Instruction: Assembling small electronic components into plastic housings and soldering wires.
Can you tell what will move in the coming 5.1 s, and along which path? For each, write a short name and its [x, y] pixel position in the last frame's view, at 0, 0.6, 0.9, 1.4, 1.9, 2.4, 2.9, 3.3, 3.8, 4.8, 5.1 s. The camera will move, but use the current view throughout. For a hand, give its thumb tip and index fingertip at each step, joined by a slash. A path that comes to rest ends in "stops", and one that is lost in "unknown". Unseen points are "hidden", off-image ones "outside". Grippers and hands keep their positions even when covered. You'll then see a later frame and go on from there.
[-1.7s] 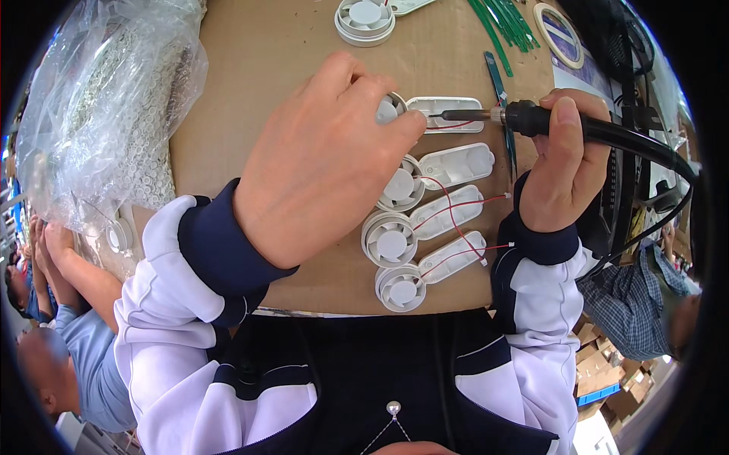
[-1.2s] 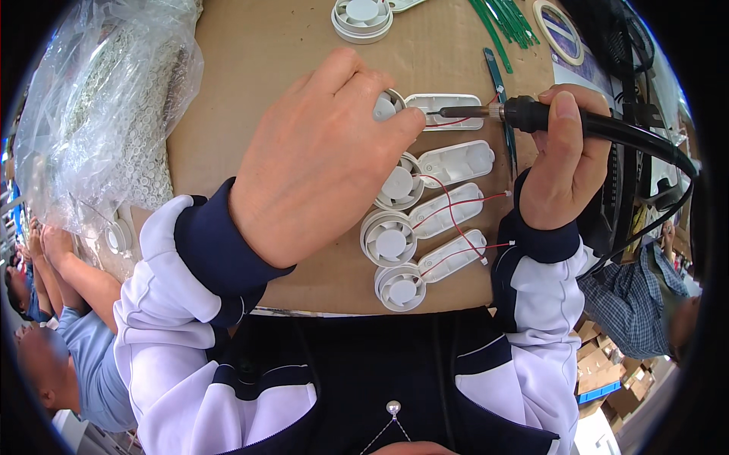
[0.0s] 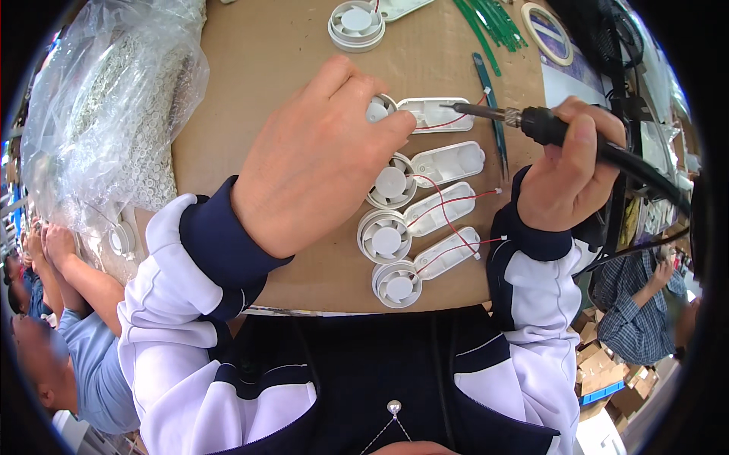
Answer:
black soldering iron: [540, 124] [675, 283] [665, 213] hidden hidden hidden hidden hidden [648, 180] stops
bunch of white fan housings: [418, 197] [418, 197] [418, 197] [418, 197] [418, 197] [418, 197] [416, 145] [404, 169] [395, 153] [32, 162] hidden
left hand: [374, 141]/[396, 120] [408, 152]/[430, 104] [420, 175]/[441, 114] [430, 282]/[459, 242] [455, 236]/[469, 217] [389, 235]/[429, 192] [448, 234]/[457, 212] [410, 219]/[457, 187] [391, 183]/[437, 141] [36, 159]/[26, 174] [40, 167]/[29, 183]
right hand: [566, 120]/[554, 99] [683, 310]/[681, 285] [683, 247]/[678, 222] [443, 221]/[499, 186] [471, 136]/[480, 102] [451, 161]/[453, 136] [459, 181]/[462, 139] [431, 203]/[427, 157] [394, 161]/[398, 126] [360, 136]/[348, 133] [356, 165]/[353, 159]

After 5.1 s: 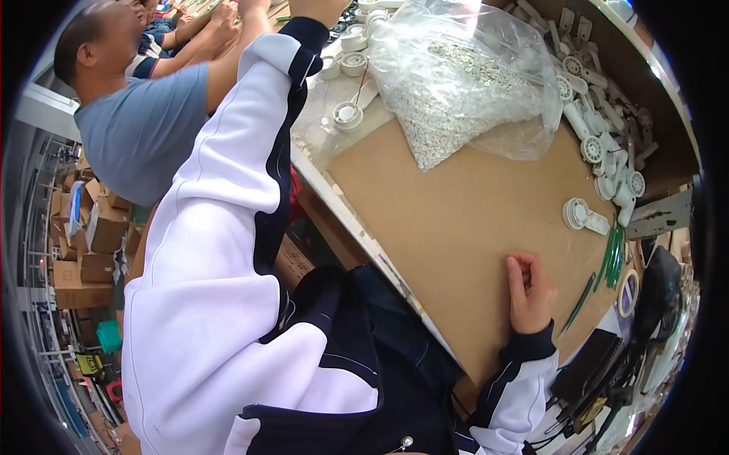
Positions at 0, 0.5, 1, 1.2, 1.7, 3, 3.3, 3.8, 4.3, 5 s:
left hand: outside [366, 33]/[353, 27] [555, 257]/[599, 218] [594, 268]/[627, 233] [596, 251]/[609, 222] [594, 234]/[600, 221] [591, 241]/[602, 223] [612, 199]/[634, 196] [606, 189]/[619, 192] [573, 216]/[596, 220]
right hand: [510, 266]/[512, 262] [509, 271]/[508, 266] [509, 272]/[514, 262] [511, 288]/[514, 278] [514, 289]/[516, 280] [514, 297]/[514, 289] [512, 286]/[514, 275] [505, 274]/[510, 268] [506, 271]/[510, 267] [566, 264]/[582, 255]

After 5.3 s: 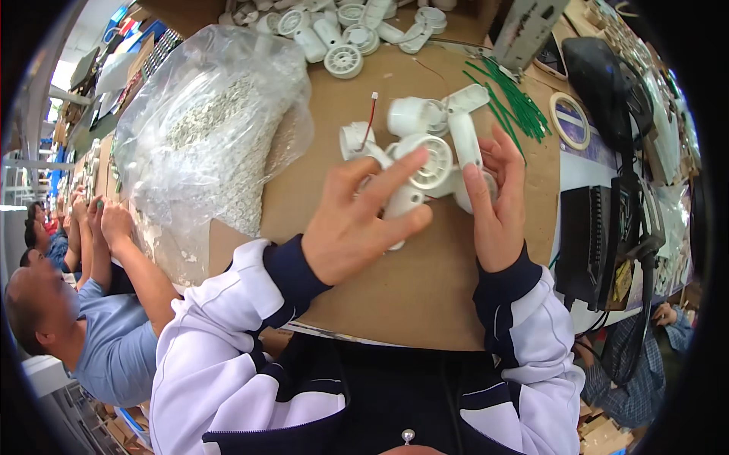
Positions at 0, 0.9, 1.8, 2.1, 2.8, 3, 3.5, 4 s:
white fan housing with wire: [416, 182] [419, 165] [427, 309] [395, 309] stops
white fan housing with wire: [468, 159] [496, 180] [424, 233] [406, 264] [399, 275] stops
white fan housing with wire: hidden hidden [394, 194] [394, 194] [423, 221] stops
white fan housing with wire: [367, 146] hidden [344, 180] [344, 180] [344, 180] [394, 185] [417, 229] [417, 229]
white fan housing with wire: hidden hidden [371, 151] [371, 151] [407, 143] [409, 149] [384, 206] [407, 189]
white fan housing with wire: hidden hidden [392, 111] [392, 111] [392, 111] [392, 111] [395, 99] [401, 138]
left hand: [397, 222]/[418, 203] [429, 212]/[441, 190] [429, 309]/[439, 285] [407, 313]/[418, 273] [394, 240]/[408, 210] [391, 179]/[408, 153] [369, 104]/[384, 84] [385, 99]/[385, 83]
right hand: [466, 175]/[484, 140] [501, 176]/[512, 149] [464, 217]/[454, 206] [448, 233]/[439, 217] [444, 174]/[446, 163] [455, 176]/[456, 165] [434, 182]/[426, 169] [457, 186]/[456, 172]

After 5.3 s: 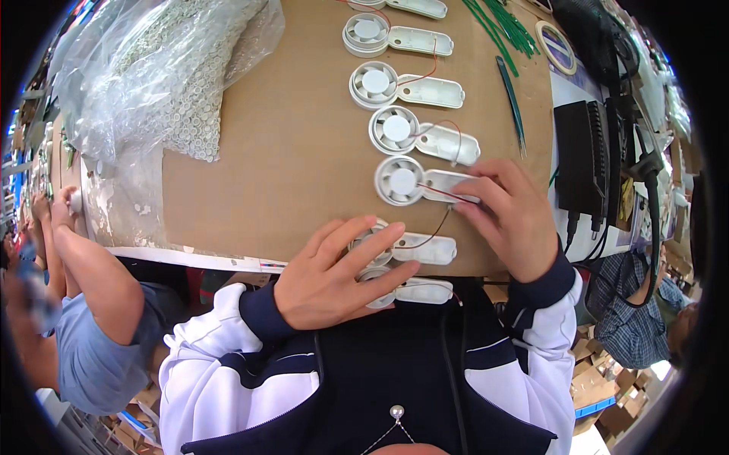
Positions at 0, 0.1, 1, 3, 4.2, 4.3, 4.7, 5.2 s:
white fan housing with wire: [404, 290] [410, 280] [409, 233] stops
white fan housing with wire: [404, 245] [410, 233] [411, 193] stops
white fan housing with wire: [426, 183] [410, 173] [409, 149] stops
teal tweezers: [511, 102] [511, 102] [511, 102] [511, 102] hidden hidden [534, 87] [547, 93]
left hand: [384, 295]/[408, 261] [388, 296]/[413, 258] [419, 261]/[423, 171] [200, 3]/outside outside/[174, 8] outside/[183, 3] outside/[198, 9] outside/[199, 2]
right hand: [467, 203]/[467, 181] [453, 196]/[452, 174] [446, 202]/[486, 125] [464, 207]/[496, 141] [517, 94]/[517, 77] [521, 95]/[520, 80] [524, 92]/[524, 82] [538, 97]/[535, 87]

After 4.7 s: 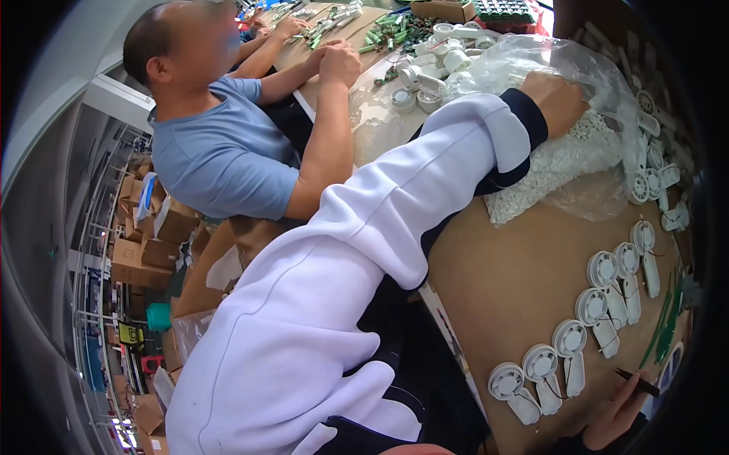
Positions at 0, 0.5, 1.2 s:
left hand: [580, 107]/[560, 105] [590, 103]/[569, 106] [600, 116]/[603, 157]
right hand: [632, 380]/[637, 373] [633, 390]/[638, 383] [647, 393]/[650, 379]

